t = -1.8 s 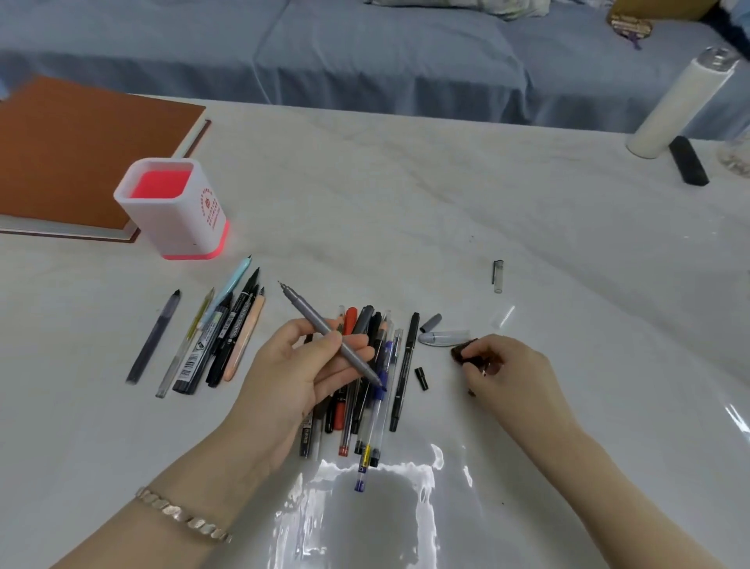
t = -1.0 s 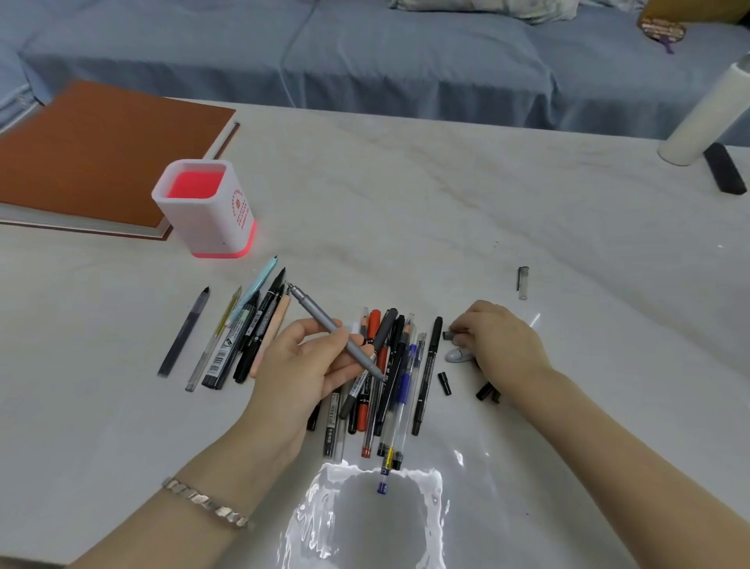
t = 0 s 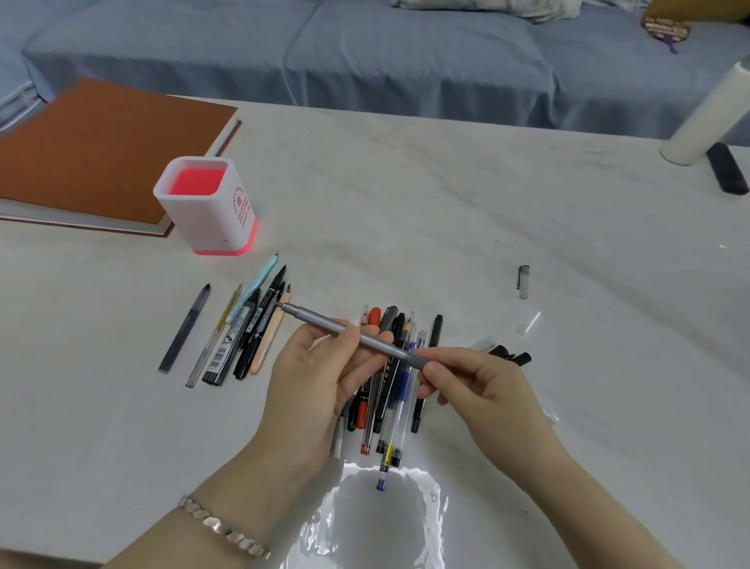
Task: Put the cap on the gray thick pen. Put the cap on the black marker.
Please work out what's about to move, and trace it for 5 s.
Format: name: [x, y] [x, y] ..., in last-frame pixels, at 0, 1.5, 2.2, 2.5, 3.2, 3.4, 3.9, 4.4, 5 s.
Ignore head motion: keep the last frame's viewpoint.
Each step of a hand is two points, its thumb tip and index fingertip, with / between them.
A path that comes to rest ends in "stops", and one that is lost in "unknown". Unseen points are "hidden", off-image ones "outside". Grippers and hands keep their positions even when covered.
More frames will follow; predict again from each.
gray thick pen: [349, 334] [362, 344] [347, 368] [362, 383] [369, 407] [364, 396] [325, 329] [357, 395] [371, 390]
small gray cap: [417, 363] hidden hidden hidden [320, 423] [316, 415] [290, 356] [353, 444] [351, 446]
gray cap with clip: hidden [501, 358] [432, 355] [432, 356] [416, 396] [405, 383] [386, 313] [390, 350] [392, 337]
black marker: [259, 331] [259, 331] [259, 331] [259, 331] [259, 331] [259, 331] [259, 331] [266, 308] [277, 321]
left hand: [356, 323]/[363, 318] [353, 345]/[372, 354] [341, 372]/[361, 365] [362, 387]/[376, 376] [379, 411]/[394, 406] [365, 403]/[390, 391] [337, 336]/[358, 333] [268, 342]/[266, 335] [280, 340]/[272, 353]
right hand: [420, 361]/[405, 351] [498, 353]/[496, 349] [441, 344]/[431, 347] [443, 345]/[429, 353] [420, 395]/[413, 387] [413, 382]/[405, 375] [364, 325]/[360, 314] [375, 331]/[374, 326] [428, 371]/[415, 366]

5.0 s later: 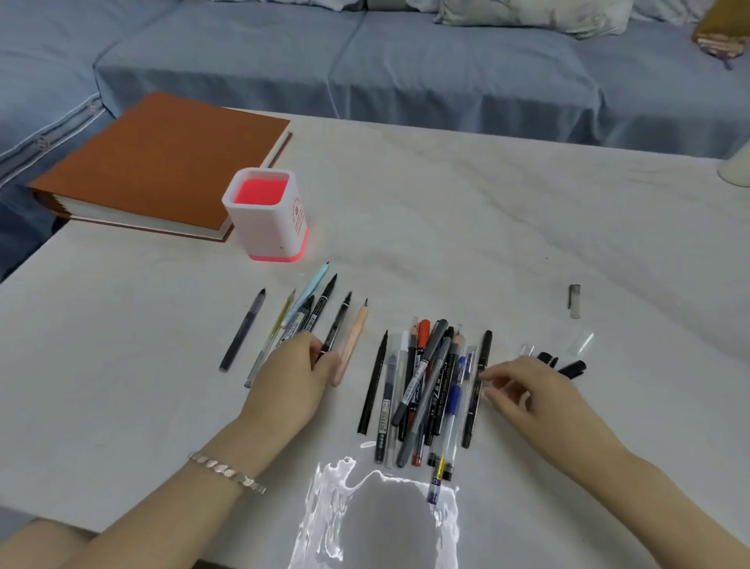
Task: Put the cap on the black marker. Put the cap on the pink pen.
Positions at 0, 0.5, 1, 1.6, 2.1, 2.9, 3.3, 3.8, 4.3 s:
black marker: [334, 328] [425, 344] [430, 360] [452, 401] [446, 413] [460, 391] [476, 396] [526, 356] [422, 372]
small black cap: [517, 397] [517, 397] [524, 405] [531, 383] [513, 397] [511, 381] [527, 385] [596, 355] [419, 332]
left hand: [336, 347]/[329, 359] [423, 347]/[428, 331] [426, 367]/[436, 353] [443, 403]/[467, 396] [441, 414]/[468, 408] [457, 401]/[466, 384] [463, 395]/[485, 394] [438, 411]/[440, 387] [398, 392]/[401, 341]
right hand: [482, 388]/[470, 382] [592, 379]/[578, 367] [519, 397]/[517, 395] [518, 387]/[521, 377] [491, 403]/[496, 403] [492, 380]/[486, 381] [511, 382]/[508, 382] [587, 343]/[582, 351] [402, 433]/[407, 417]

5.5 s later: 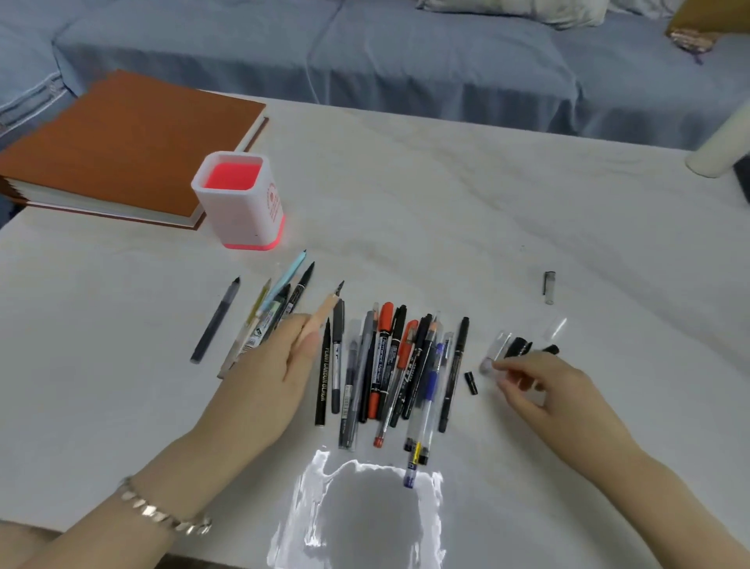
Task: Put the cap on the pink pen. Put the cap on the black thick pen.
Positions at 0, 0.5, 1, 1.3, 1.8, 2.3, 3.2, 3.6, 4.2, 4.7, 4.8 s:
pink pen: [316, 321] [411, 358] [432, 379] [432, 377] [399, 375] [411, 378] [453, 381] [377, 373] [432, 387] stops
translucent gray cap: [496, 352] [496, 352] [553, 327] [505, 338] [477, 339] [452, 358] [477, 332] [391, 324] [401, 327] stops
black thick pen: [295, 297] [295, 297] [295, 297] [295, 297] [295, 297] [295, 297] [295, 297] [298, 291] [370, 292] [404, 330] [402, 341]
long black cap with clip: [548, 351] [548, 351] [548, 351] [548, 351] [548, 351] [548, 351] [548, 351] [548, 351] [548, 351] [562, 361] [554, 338]
left hand: [319, 328]/[332, 325] [403, 359]/[418, 324] [420, 381]/[442, 368] [426, 375]/[447, 362] [409, 374]/[433, 363] [420, 383]/[442, 381] [377, 357]/[376, 360] [286, 328]/[289, 323] [361, 308]/[361, 308] [396, 336]/[415, 330] [399, 347]/[415, 350]
right hand: [496, 381]/[484, 372] [514, 365]/[501, 332] [551, 320]/[541, 324] [506, 328]/[482, 339] [468, 334]/[460, 323] [441, 360]/[441, 350] [466, 329]/[479, 300] [385, 351]/[379, 332] [571, 369]/[543, 344] [540, 362]/[532, 339] [525, 342]/[520, 323]

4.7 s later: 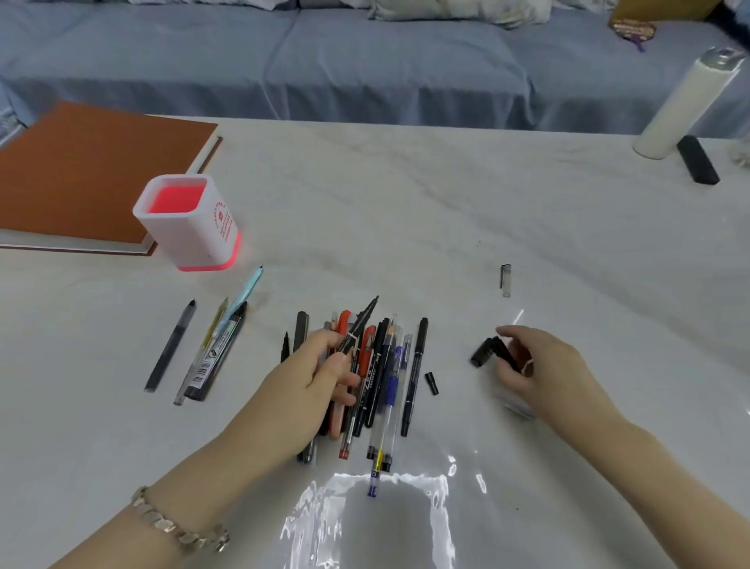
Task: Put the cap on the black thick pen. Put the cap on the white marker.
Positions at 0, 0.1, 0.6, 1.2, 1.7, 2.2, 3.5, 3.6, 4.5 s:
black thick pen: [350, 338] [348, 349] [371, 374] [362, 388] [359, 369] [324, 372] [323, 369] [323, 367] [390, 361]
long black cap with clip: [505, 353] [482, 332] [429, 323] [386, 350] [378, 337] [281, 331] [256, 356] [259, 351] [394, 324]
small black cap: [431, 384] [431, 384] [431, 384] [431, 384] [431, 384] [430, 382] [385, 384] [381, 382] hidden
white marker with barcode: [216, 353] [216, 353] [216, 353] [216, 353] [216, 353] [216, 353] [216, 353] [216, 353] [245, 343]
left hand: [342, 344]/[359, 336] [345, 355]/[359, 357] [359, 386]/[377, 382] [367, 398]/[385, 400] [361, 372]/[377, 382] [332, 358]/[333, 355] [334, 366]/[333, 357] [340, 364]/[339, 354] [238, 363]/[233, 362]
right hand: [495, 355]/[487, 333] [472, 338]/[465, 319] [429, 318]/[428, 307] [398, 347]/[386, 338] [400, 347]/[390, 340] [427, 386]/[426, 365] [376, 384]/[358, 381] [380, 383]/[361, 391] [387, 375]/[392, 331]

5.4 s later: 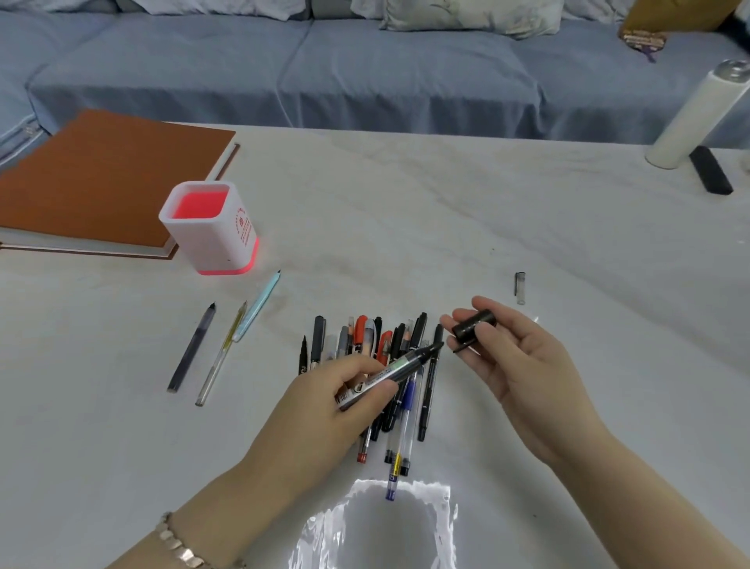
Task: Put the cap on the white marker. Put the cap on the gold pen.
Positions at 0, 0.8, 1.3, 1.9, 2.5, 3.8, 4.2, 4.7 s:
white marker with barcode: [384, 378] [394, 375] [376, 372] [473, 408] [437, 410] stops
wide black marker cap: [473, 327] [447, 349] [423, 354] [494, 352] [448, 355] stops
gold pen: [221, 353] [221, 353] [221, 353] [233, 324] [314, 336] [379, 389] [381, 394] [386, 399]
clear cap with dark clip: [519, 287] [519, 287] [519, 287] [519, 287] [520, 287] [467, 347] [464, 349] [430, 374]
left hand: [396, 380]/[405, 384] [406, 375]/[412, 388] [381, 372]/[386, 402] [223, 374]/[235, 352] [302, 337]/[314, 321] [367, 400]/[387, 394] [374, 403]/[395, 401] [384, 405]/[405, 397]
right hand: [476, 320]/[466, 298] [440, 344]/[429, 329] [415, 352]/[404, 334] [478, 348]/[479, 333] [520, 289]/[510, 278] [458, 344]/[447, 333] [454, 343]/[446, 332] [415, 378]/[404, 371]

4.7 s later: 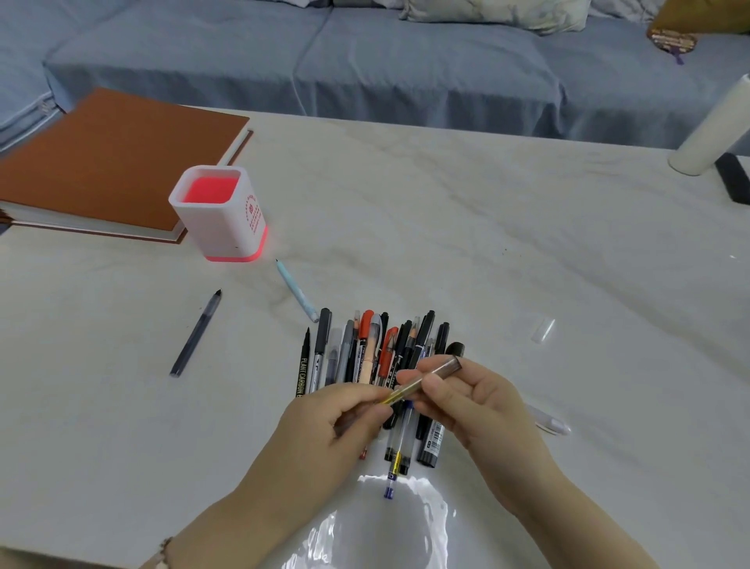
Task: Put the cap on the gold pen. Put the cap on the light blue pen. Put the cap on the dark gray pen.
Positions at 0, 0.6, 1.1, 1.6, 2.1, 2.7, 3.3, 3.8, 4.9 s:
gold pen: [393, 400] [408, 386] [403, 356] stops
clear cap with dark clip: [436, 374] [428, 330] [399, 328] [399, 328] [399, 328] [399, 328] [399, 328] [399, 328] hidden
light blue pen: [296, 291] [296, 291] [309, 279] [380, 332] [400, 392] [431, 402] [335, 359] [262, 385] [433, 395]
clear cap with white tip: [548, 421] [548, 421] [540, 402] [532, 385] [503, 376] [485, 382] [363, 338] [279, 333] [446, 353]
dark gray pen: [196, 333] [196, 333] [196, 333] [196, 333] [196, 333] [196, 333] [196, 333] [189, 311] [382, 341]
left hand: [387, 403]/[410, 397] [322, 304]/[326, 280] [292, 291]/[297, 287] [384, 327]/[394, 309] [407, 395]/[421, 387] [431, 414]/[433, 409] [328, 360]/[335, 395] [191, 324]/[184, 308] [383, 340]/[388, 345]
right hand: [421, 377]/[410, 370] [422, 327]/[423, 311] [486, 366]/[477, 362] [514, 387]/[521, 390] [460, 376]/[456, 371] [464, 374]/[434, 386] [347, 344]/[337, 346] [293, 325]/[293, 299] [541, 345]/[531, 328]

